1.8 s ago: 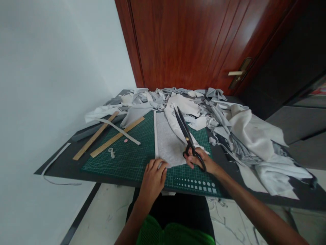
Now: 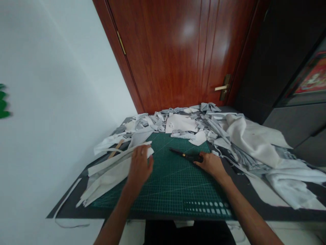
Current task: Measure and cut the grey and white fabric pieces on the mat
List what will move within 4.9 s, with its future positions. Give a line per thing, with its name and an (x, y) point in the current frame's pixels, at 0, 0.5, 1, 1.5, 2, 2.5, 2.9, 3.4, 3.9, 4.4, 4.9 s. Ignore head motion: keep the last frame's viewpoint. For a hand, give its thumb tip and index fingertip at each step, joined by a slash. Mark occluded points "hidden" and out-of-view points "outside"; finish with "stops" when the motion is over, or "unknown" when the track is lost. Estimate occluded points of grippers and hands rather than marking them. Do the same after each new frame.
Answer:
black tailor scissors: (185, 156) (181, 157) (191, 163) (191, 163) (191, 163) (191, 163) (191, 163) (181, 155) (195, 149) stops
white rectangular fabric piece: (181, 124) (181, 124) (176, 123) (183, 114) (182, 152) (173, 162) (157, 190) (158, 189) (173, 183) (179, 180) (179, 180)
wooden ruler: (115, 150) (115, 150) (115, 150) (115, 150) (115, 150) (115, 150) (115, 150) (115, 150) (115, 150) (113, 151) (123, 158)
narrow light grey fabric strip: (113, 150) (113, 150) (113, 150) (113, 150) (113, 150) (113, 150) (113, 150) (113, 150) (113, 150) (113, 150) (118, 144)
left hand: (148, 156)/(150, 148) (183, 173)/(190, 161) (185, 178)/(189, 162) (181, 174)/(183, 159) (175, 163)/(154, 147) (155, 166)/(158, 163) (128, 196)/(141, 190) (165, 189)/(169, 177) (182, 186)/(185, 173) (113, 151)/(113, 152) (112, 145)/(113, 149)
right hand: (195, 161)/(199, 159) (194, 161)/(193, 161) (192, 133)/(190, 129) (191, 98)/(194, 98) (177, 127)/(182, 130) (192, 151)/(192, 152) (186, 205)/(179, 199) (185, 164)/(181, 153) (200, 154)/(196, 148) (202, 153)/(197, 147) (199, 154)/(195, 149)

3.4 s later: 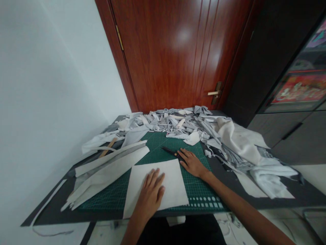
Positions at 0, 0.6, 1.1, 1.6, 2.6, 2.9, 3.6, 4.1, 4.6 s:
black tailor scissors: (176, 154) (189, 149) (190, 148) (191, 148) (194, 150) stops
white rectangular fabric piece: (156, 186) (170, 181) (176, 178) stops
wooden ruler: (103, 154) (103, 154) (106, 149) (117, 157) (143, 176) (142, 179) (138, 185) (137, 186) (169, 173)
narrow light grey fabric strip: (106, 148) (106, 148) (106, 148) (111, 142) (121, 170) stops
left hand: (162, 187)/(166, 175) (178, 184)/(180, 171) (106, 149)/(106, 150) (105, 143)/(106, 147) (153, 168)/(156, 165) (151, 170)/(154, 166) (151, 170)/(151, 169) (157, 171)/(152, 166) (177, 174)/(180, 169)
right hand: (180, 163)/(177, 152) (195, 153)/(191, 148) (196, 152)/(192, 147) (194, 153)/(190, 148) (157, 185)/(152, 174) (185, 172)/(186, 161) (184, 163)/(183, 154) (191, 163)/(186, 156) (191, 174)/(186, 169)

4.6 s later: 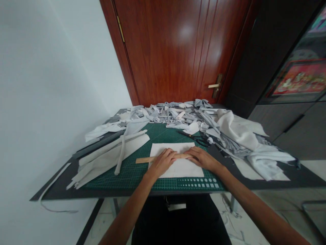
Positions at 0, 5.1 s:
left hand: (175, 159)/(178, 155) (141, 197)/(142, 205)
right hand: (188, 159)/(183, 155) (179, 150)/(177, 152)

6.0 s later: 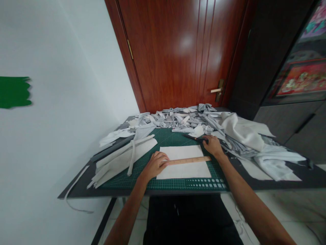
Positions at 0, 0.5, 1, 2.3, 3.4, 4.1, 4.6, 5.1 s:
left hand: (167, 162)/(168, 160) (144, 154)/(141, 149) (164, 159)/(168, 161) (174, 166)/(175, 165) (173, 167)/(176, 166) (167, 161)/(169, 154) (167, 163)/(168, 163) (169, 165)/(171, 163)
right hand: (204, 140)/(202, 138) (192, 140)/(188, 137) (165, 131)/(165, 128) (204, 166)/(204, 169) (209, 158)/(207, 160) (206, 156)/(205, 158) (203, 155)/(202, 156) (203, 155)/(203, 156)

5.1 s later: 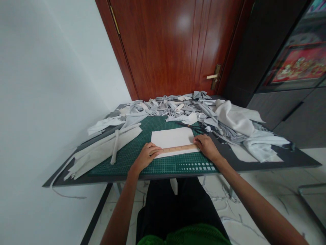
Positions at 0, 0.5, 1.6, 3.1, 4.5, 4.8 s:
wooden ruler: (175, 149) (175, 149) (177, 149) (183, 149) stops
left hand: (160, 152)/(162, 150) (160, 152)/(162, 151) (158, 149)/(162, 151) (158, 152)/(160, 155) (155, 152)/(156, 154) (156, 151)/(155, 156)
right hand: (195, 141)/(194, 143) (195, 142)/(194, 144) (195, 143)/(195, 145) (162, 154)/(160, 155) (152, 157)/(151, 159) (153, 157)/(152, 159)

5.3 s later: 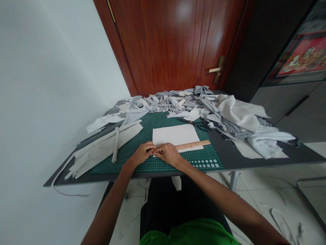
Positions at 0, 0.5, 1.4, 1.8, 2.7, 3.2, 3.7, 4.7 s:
wooden ruler: (182, 146) (183, 146) (184, 146) (181, 147) (180, 147) (179, 146) (176, 143) (140, 139)
small pink chalk piece: (154, 151) (155, 152) (162, 151) (173, 149) (206, 143) (194, 131) (179, 127) (179, 127)
left hand: (157, 149)/(158, 153) (158, 148)/(157, 155) (157, 149)/(161, 151) (157, 150)/(162, 151) (156, 151)/(162, 152) (157, 151)/(161, 145) (155, 149)/(157, 145) (149, 143)/(147, 145)
right hand: (155, 154)/(154, 156) (155, 154)/(154, 155) (162, 152)/(161, 153) (175, 150)/(173, 151) (207, 143)/(206, 144) (195, 131)/(194, 132) (195, 126)/(194, 123) (201, 126)/(202, 123)

